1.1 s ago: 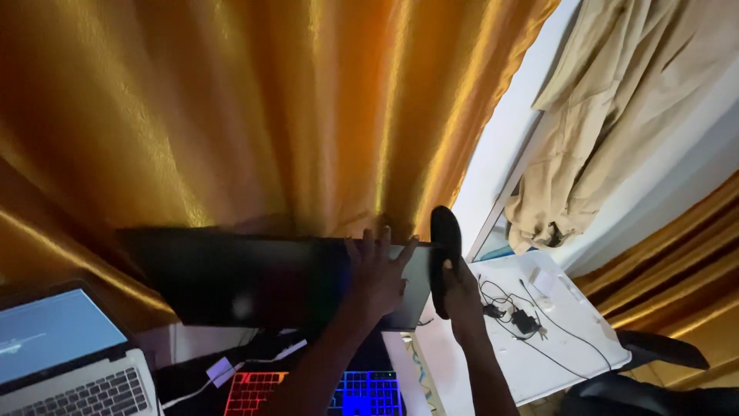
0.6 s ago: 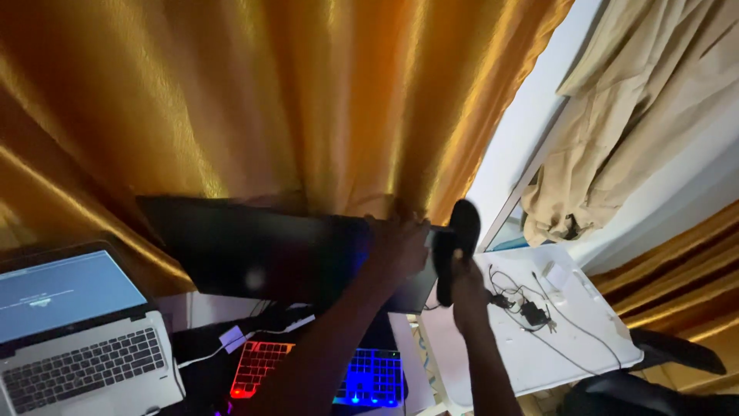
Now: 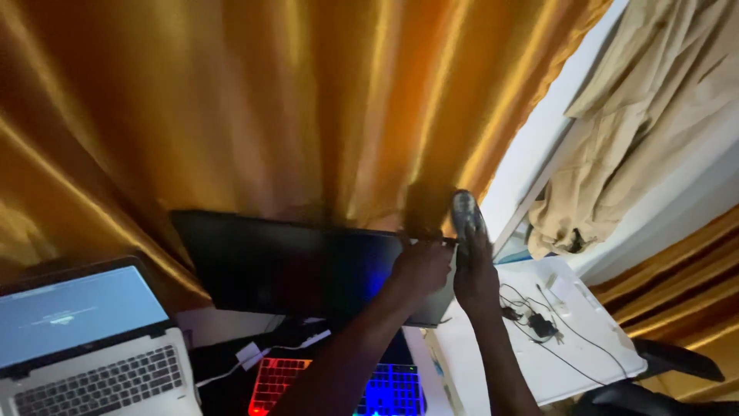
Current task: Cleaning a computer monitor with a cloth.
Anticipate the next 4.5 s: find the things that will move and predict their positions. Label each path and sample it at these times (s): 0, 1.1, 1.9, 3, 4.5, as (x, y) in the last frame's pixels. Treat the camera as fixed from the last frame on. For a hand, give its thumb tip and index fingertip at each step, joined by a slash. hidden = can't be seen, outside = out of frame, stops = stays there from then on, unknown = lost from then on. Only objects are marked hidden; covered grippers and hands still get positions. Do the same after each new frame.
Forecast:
camouflage and black cleaning cloth: (465, 222) (277, 230) (207, 221) (291, 331) (228, 244)
left hand: (443, 270)/(448, 244) (247, 231)/(251, 203) (223, 254)/(222, 210) (252, 322)/(278, 303) (191, 201)/(201, 182)
right hand: (461, 255)/(469, 228) (353, 260)/(371, 228) (311, 257)/(320, 223) (304, 333)/(302, 330) (224, 263)/(245, 261)

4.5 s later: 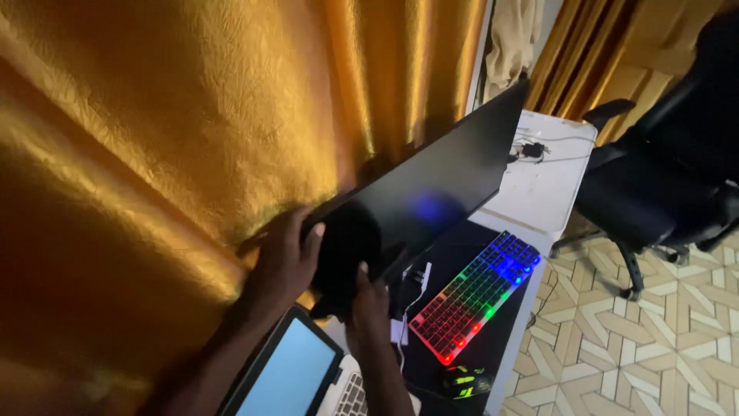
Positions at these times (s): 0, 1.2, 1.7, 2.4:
camouflage and black cleaning cloth: (344, 254) (344, 255) (353, 252) (353, 237)
left hand: (320, 229)/(305, 207) (326, 217)/(322, 232) (328, 217)/(323, 229) (329, 217)/(339, 224)
right hand: (365, 267)/(366, 257) (349, 248)/(333, 246) (356, 243)/(338, 245) (333, 232)/(360, 227)

